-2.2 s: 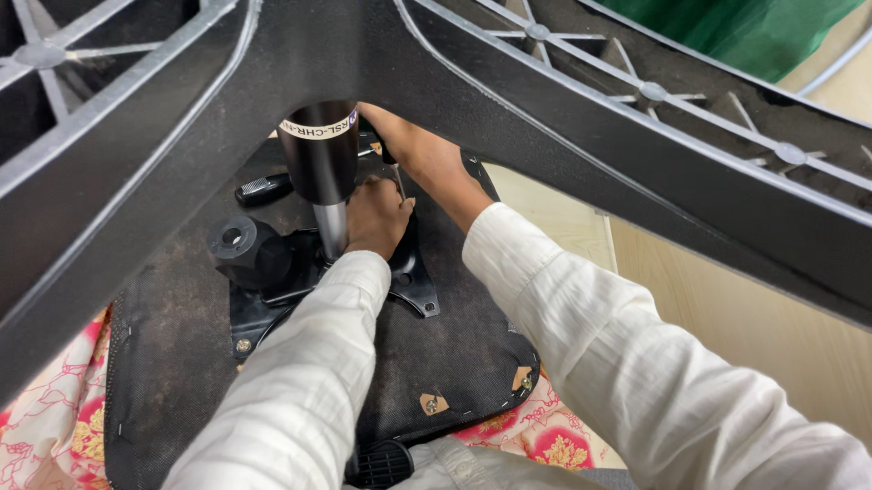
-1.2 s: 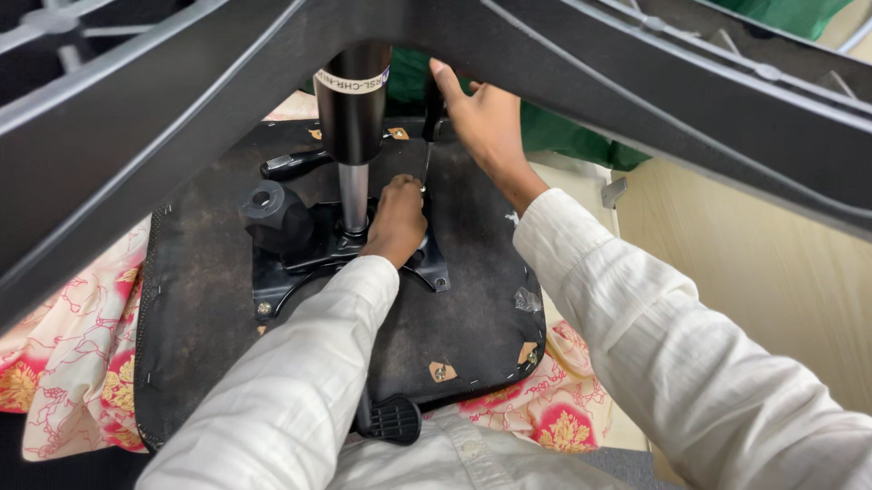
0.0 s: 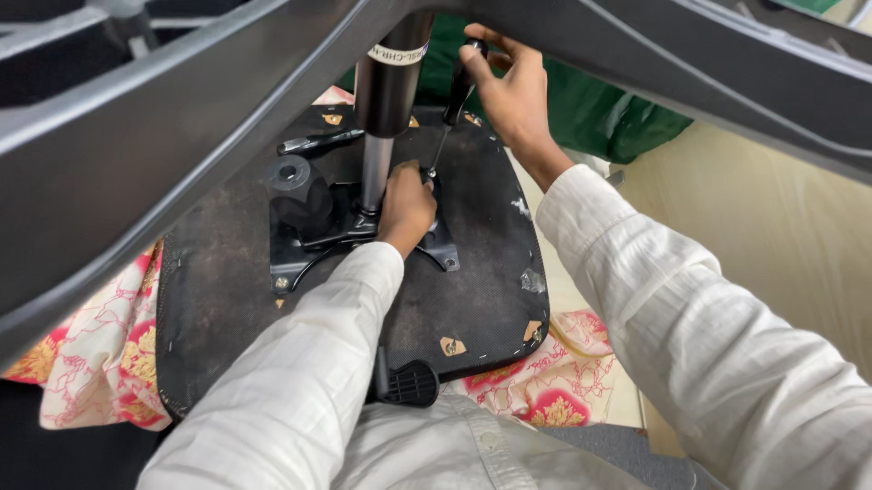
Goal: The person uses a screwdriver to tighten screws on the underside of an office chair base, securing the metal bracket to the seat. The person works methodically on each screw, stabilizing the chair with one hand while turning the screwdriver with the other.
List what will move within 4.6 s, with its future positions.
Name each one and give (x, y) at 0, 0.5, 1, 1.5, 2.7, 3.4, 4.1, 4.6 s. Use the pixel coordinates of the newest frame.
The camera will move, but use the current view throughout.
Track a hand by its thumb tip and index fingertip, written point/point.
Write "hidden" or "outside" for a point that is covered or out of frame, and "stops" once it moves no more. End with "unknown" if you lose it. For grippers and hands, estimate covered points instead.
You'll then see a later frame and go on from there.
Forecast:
left hand: (428, 187)/(418, 169) (430, 184)/(432, 182) (434, 184)/(427, 165) (436, 184)/(433, 160) (432, 191)/(427, 156) (419, 198)/(423, 162) (418, 195)/(430, 172) (417, 192)/(430, 173)
right hand: (466, 56)/(476, 30) (454, 67)/(476, 59) (453, 67)/(476, 67) (446, 66)/(467, 59) (447, 64)/(469, 54) (458, 64)/(481, 41) (443, 70)/(462, 48) (442, 68)/(448, 35)

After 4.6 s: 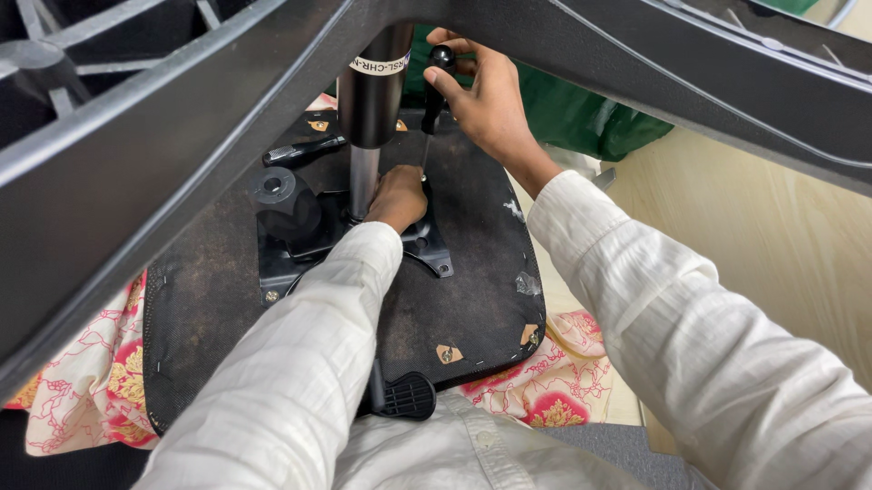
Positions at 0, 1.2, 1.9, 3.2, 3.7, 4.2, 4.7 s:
black-handled screwdriver: (432, 109) (435, 113) (442, 115) (447, 114) (442, 114) (443, 123) (451, 126)
left hand: (408, 199)/(421, 179) (423, 187)/(420, 162) (421, 183)/(414, 165) (423, 185)/(415, 169) (407, 242)/(411, 217) (407, 246)/(414, 233) (406, 244)/(414, 241)
right hand: (430, 75)/(435, 41) (441, 58)/(449, 38) (451, 60)/(460, 37) (466, 55)/(468, 35) (445, 67)/(461, 43) (445, 77)/(455, 65) (459, 84)/(470, 69)

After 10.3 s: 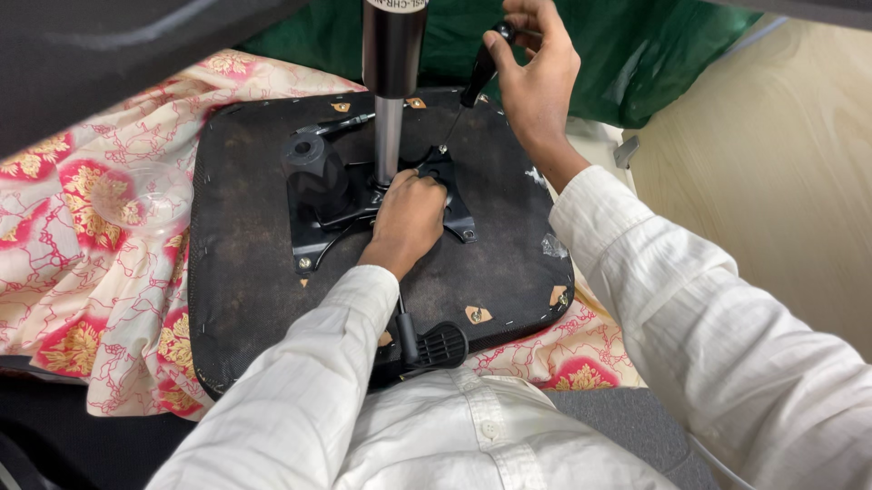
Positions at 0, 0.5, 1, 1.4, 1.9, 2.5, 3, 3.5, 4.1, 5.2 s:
left hand: (437, 204)/(438, 208) (438, 205)/(438, 209) (436, 204)/(438, 207) (441, 206)/(440, 205) (449, 219)/(448, 176) (448, 216)/(449, 180) (441, 198)/(441, 196) (433, 201)/(433, 200) (445, 214)/(442, 192) (438, 209)/(443, 197)
right hand: (490, 33)/(507, 8) (493, 31)/(505, 6) (478, 35)/(489, 11) (476, 31)/(488, 1) (484, 44)/(494, 13) (490, 25)/outside (476, 26)/outside (487, 21)/outside (481, 34)/(494, 10) (498, 29)/(513, 14)

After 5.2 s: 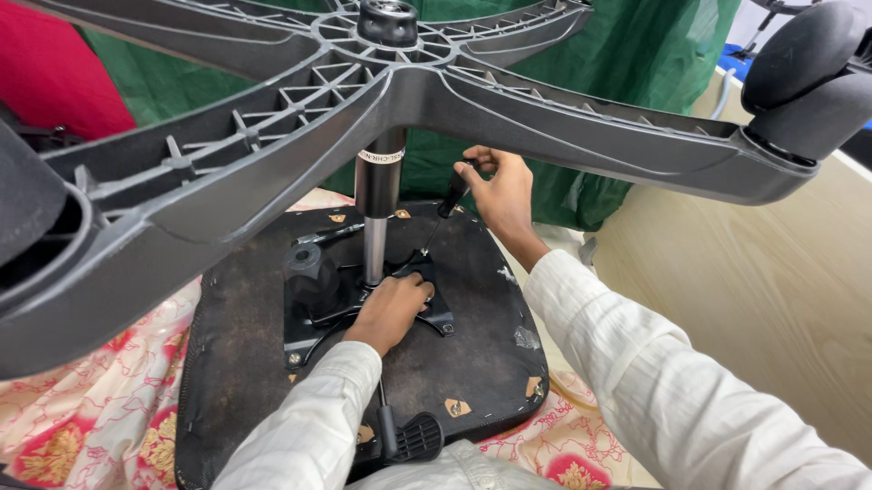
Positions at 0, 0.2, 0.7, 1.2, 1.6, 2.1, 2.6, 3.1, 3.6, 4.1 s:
black-handled screwdriver: (451, 200) (449, 200) (444, 199) (437, 197) (434, 198) (431, 201) (430, 201) (427, 199) (438, 196) (445, 198)
left hand: (421, 305)/(425, 294) (435, 316)/(426, 298) (434, 314)/(429, 304) (430, 312)/(425, 308) (431, 310)/(425, 310) (431, 306)/(424, 304) (441, 305)/(422, 306) stops
right hand: (459, 167)/(470, 156) (463, 164)/(467, 150) (449, 166)/(455, 155) (446, 161)/(448, 137) (441, 162)/(444, 143) (433, 176)/(440, 158) (429, 164)/(428, 145) (445, 170)/(425, 149) (445, 158)/(450, 143) (451, 165)/(458, 148)

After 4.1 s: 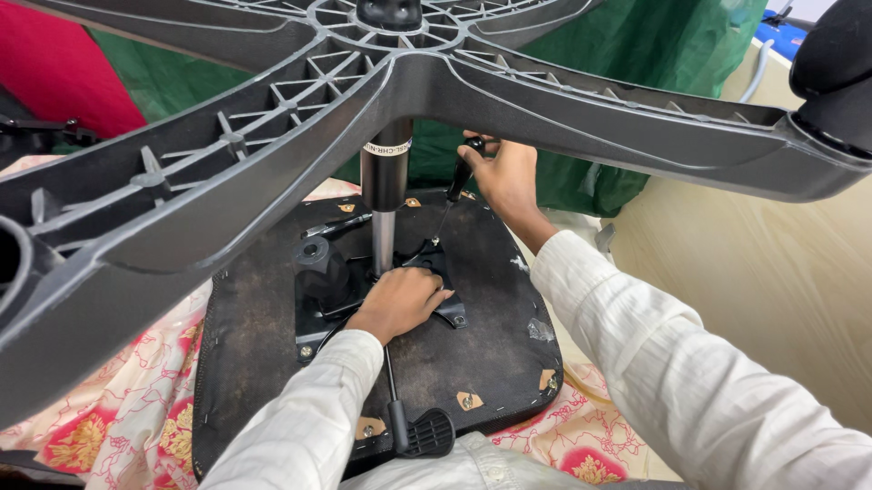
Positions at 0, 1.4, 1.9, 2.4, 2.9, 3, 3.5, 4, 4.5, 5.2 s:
right hand: (464, 152)/(470, 134) (458, 143)/(466, 128) (458, 148)/(464, 130) (450, 148)/(456, 141) (452, 160)/(466, 127) (454, 154)/(459, 120) (464, 149)/(473, 135) (464, 140)/(472, 122) (464, 151)/(468, 136) (450, 150)/(453, 135)

